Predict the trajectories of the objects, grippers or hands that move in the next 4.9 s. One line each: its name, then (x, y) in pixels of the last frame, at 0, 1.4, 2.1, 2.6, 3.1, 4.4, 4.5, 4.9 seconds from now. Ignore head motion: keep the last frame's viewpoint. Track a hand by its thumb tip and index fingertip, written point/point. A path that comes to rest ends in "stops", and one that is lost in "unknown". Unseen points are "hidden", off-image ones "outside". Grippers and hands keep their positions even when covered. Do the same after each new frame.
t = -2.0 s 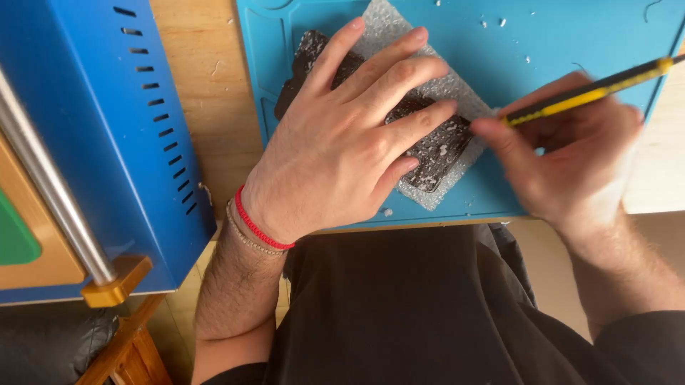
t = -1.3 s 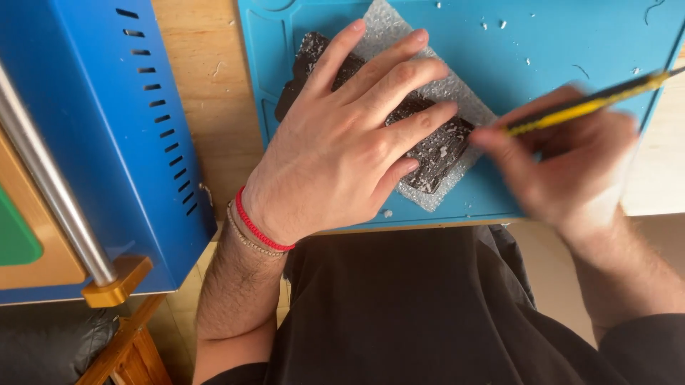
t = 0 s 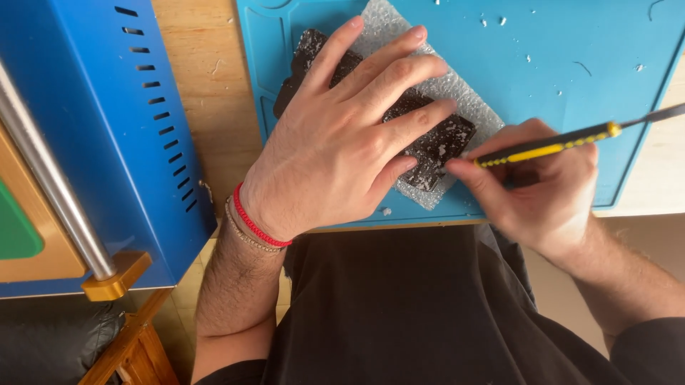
yellow and black pry tool: (544, 148) (513, 173) (513, 162) (514, 170) (533, 154) (593, 116) (596, 118) (588, 116)
left hand: (410, 159)/(445, 109) (410, 155)/(447, 109) (410, 154)/(447, 108) (409, 156)/(448, 108) (412, 156)/(447, 108) (416, 149)/(448, 104) (415, 148)/(445, 104) (419, 143)/(446, 104)
right hand: (448, 164)/(475, 156) (431, 180)/(456, 171) (428, 180)/(453, 169) (429, 181)/(449, 170) (439, 165)/(464, 153) (488, 119)/(520, 120) (488, 120)/(520, 121) (481, 115)/(509, 116)

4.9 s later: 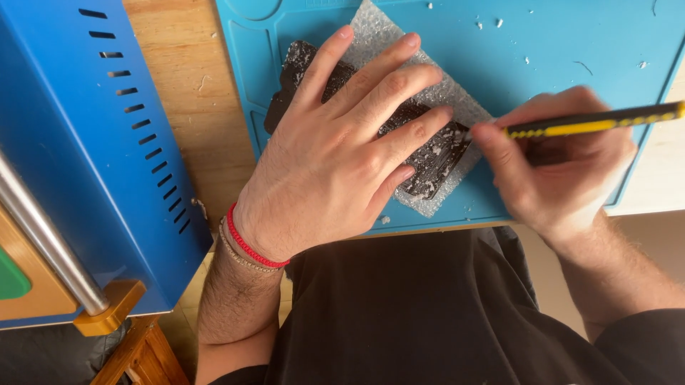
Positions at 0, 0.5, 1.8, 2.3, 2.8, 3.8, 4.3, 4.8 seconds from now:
yellow and black pry tool: (589, 123) (526, 184) (544, 153) (554, 150) (567, 134) (568, 127) (565, 129) (557, 137)
left hand: (414, 155)/(441, 116) (409, 162)/(443, 118) (414, 164)/(444, 121) (394, 190)/(418, 110) stops
right hand: (479, 123)/(508, 123) (437, 179)/(452, 176) (445, 159)/(466, 148) (454, 134)/(473, 141) (462, 123)/(491, 125) (465, 115)/(494, 118) (458, 117)/(490, 118) (454, 123)/(484, 124)

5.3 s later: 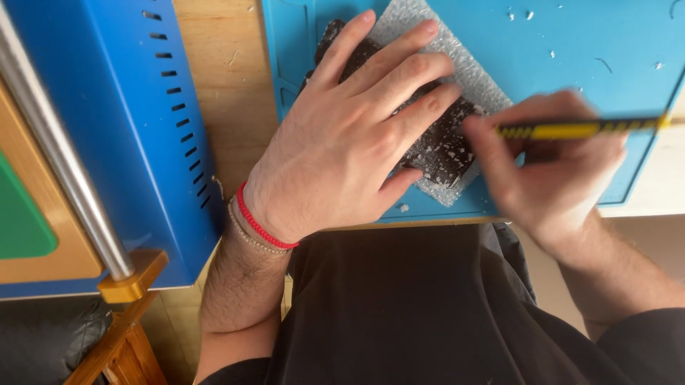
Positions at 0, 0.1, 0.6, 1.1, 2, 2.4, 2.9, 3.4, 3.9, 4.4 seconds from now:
black phone screen with glue residue: (395, 105) (395, 105) (395, 105) (395, 105) (395, 105) (395, 105) (395, 105) (447, 113) (443, 160) (438, 140)
yellow and black pry tool: (573, 128) (519, 168) (514, 168) (519, 163) (673, 62) (675, 48) outside stops
left hand: (417, 173)/(449, 94) (417, 164)/(450, 93) (419, 162)/(446, 94) (419, 164)/(447, 93) (413, 188)/(447, 98) (421, 148)/(358, 18) (374, 145)/(285, 44) (390, 264)/(393, 50) (496, 214)/outside (397, 140)/(375, 23)
right hand: (470, 115)/(492, 121) (430, 168)/(450, 165) (426, 165)/(447, 167) (426, 163)/(444, 161) (579, 55)/(596, 58) (593, 118)/(652, 68) (515, 151)/(518, 115) (465, 214)/(533, 92) (518, 242)/(517, 142) (527, 186)/(521, 162)

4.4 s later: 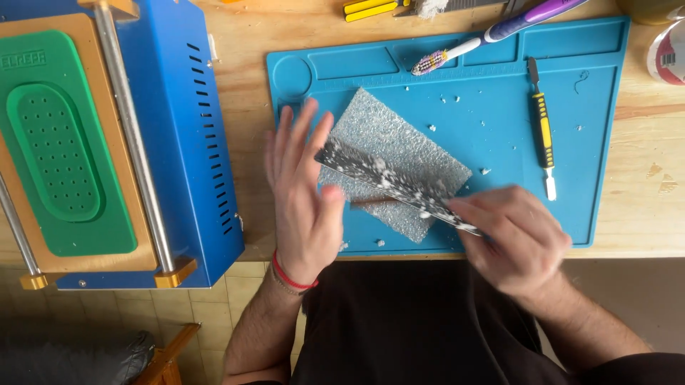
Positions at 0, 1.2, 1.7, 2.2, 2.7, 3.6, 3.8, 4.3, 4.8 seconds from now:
black phone screen with glue residue: (398, 188) (380, 220) (387, 240) (404, 256) (414, 274) (394, 262) (399, 265) (407, 271) (386, 252)
left hand: (328, 187)/(330, 116) (312, 201)/(367, 132) (328, 215)/(370, 145) (356, 201)/(417, 158) (380, 226)/(456, 235) (350, 209)/(444, 212) (357, 214)/(447, 217) (364, 221)/(456, 226) (331, 215)/(427, 197)
right hand: (458, 223)/(454, 204) (451, 314)/(441, 154) (442, 323)/(411, 189) (445, 279)/(452, 138) (493, 112)/(475, 83) (452, 191)/(468, 117) (480, 138)/(472, 108) (468, 134)/(468, 97) (484, 133)/(471, 128)

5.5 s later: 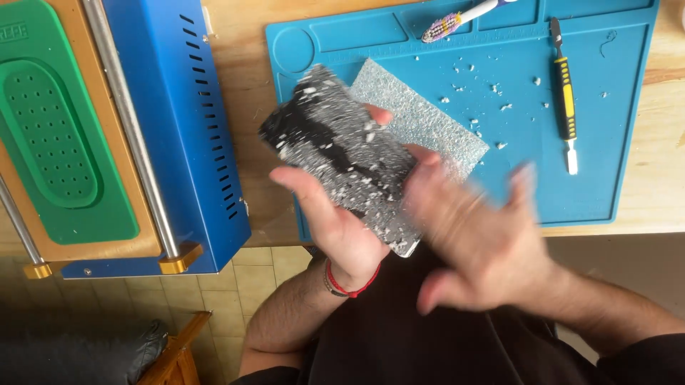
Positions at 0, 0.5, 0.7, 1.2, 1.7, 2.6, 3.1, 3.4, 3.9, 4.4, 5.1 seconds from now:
black phone screen with glue residue: (349, 158) (338, 164) (348, 158) (371, 108) (372, 106) (342, 140) (325, 149) (354, 149) (365, 151) (407, 195) (433, 249)
left hand: (278, 172)/(341, 98) (269, 206)/(346, 123) (284, 186)/(353, 111) (297, 124)/(418, 73) (305, 117)/(406, 60) (278, 189)/(383, 97) (256, 189)/(349, 102) (286, 179)/(365, 102) (293, 159)/(385, 107) (346, 184)/(341, 142) (353, 198)/(458, 189)
right hand: (420, 307)/(412, 193) (443, 346)/(395, 245) (439, 315)/(405, 187) (455, 263)/(451, 121) (528, 330)/(416, 251) (406, 328)/(379, 210) (454, 255)/(492, 115) (447, 281)/(479, 133) (478, 229)/(501, 105) (462, 277)/(427, 174) (521, 298)/(479, 131)

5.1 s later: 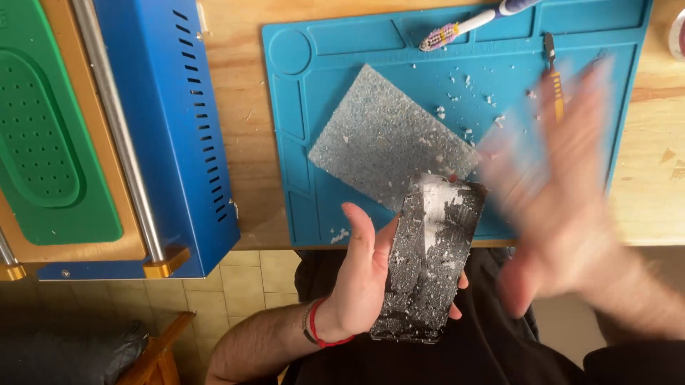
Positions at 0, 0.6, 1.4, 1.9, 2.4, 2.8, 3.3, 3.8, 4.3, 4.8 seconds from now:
black phone screen with glue residue: (428, 260) (412, 266) (286, 258) (305, 239) (295, 238) (289, 244) (288, 239) (308, 211) (318, 206) (316, 204)
white foam sheet: (392, 144) (392, 144) (420, 101) (399, 54) (403, 60) (386, 119) (460, 127) (388, 169) stops
left hand: (350, 208)/(454, 200) (337, 216)/(415, 197) (189, 242)/(297, 175) (220, 219)/(329, 176) (209, 223)/(326, 187) (201, 227)/(312, 177) (199, 226)/(305, 164) (228, 204)/(306, 171) (251, 201)/(241, 165) (238, 193)/(272, 169)
right hand: (516, 314)/(477, 146) (460, 372)/(412, 299) (436, 163)/(406, 128) (386, 127)/(365, 20) (450, 66)/outside (420, 94)/(371, 75) (511, 146)/(491, 101) (424, 189)/(407, 168) (481, 150)/(444, 117) (527, 137)/(549, 90)

